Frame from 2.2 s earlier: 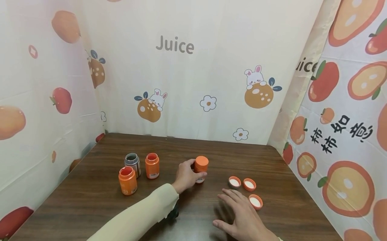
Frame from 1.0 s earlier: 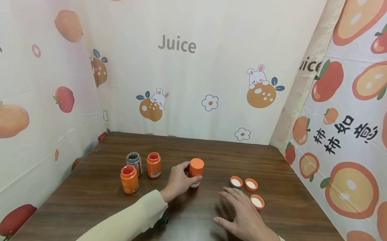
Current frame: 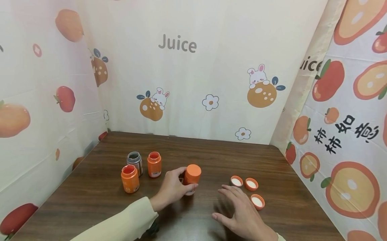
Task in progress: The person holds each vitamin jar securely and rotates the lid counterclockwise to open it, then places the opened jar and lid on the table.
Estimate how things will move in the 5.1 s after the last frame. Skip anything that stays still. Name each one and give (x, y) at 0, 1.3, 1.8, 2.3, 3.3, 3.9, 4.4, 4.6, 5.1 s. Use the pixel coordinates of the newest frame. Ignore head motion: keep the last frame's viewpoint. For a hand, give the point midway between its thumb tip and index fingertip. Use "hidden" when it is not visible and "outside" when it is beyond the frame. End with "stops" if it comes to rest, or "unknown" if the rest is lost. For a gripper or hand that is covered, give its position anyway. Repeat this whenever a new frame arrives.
orange vitamin jar: (192, 181) (190, 193) (192, 198) (194, 202) (197, 206) stops
orange jar lid: (193, 171) (196, 187) (200, 193) (204, 198) (207, 203) stops
left hand: (194, 178) (195, 194) (198, 201) (202, 208) (205, 212) stops
right hand: (216, 205) (212, 200) (209, 199) (207, 200) (204, 205) stops

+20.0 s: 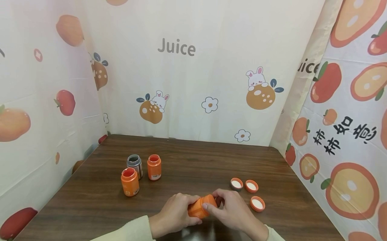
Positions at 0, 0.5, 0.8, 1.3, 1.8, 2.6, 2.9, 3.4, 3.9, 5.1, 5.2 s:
orange vitamin jar: (195, 209) (196, 209) (196, 208) (196, 203) (191, 195) (183, 189) (178, 186) (169, 181) (161, 179) (155, 180) (154, 180)
orange jar lid: (209, 203) (210, 204) (211, 203) (213, 200) (219, 196) (223, 195) (226, 195) (231, 195) (237, 196) (238, 199) (238, 199)
left hand: (204, 216) (204, 216) (203, 216) (200, 209) (194, 199) (186, 192) (182, 190) (170, 184) (162, 181) (155, 182) (154, 182)
right hand: (207, 206) (206, 207) (208, 206) (211, 205) (216, 200) (221, 196) (225, 197) (232, 199) (237, 199) (238, 203) (238, 204)

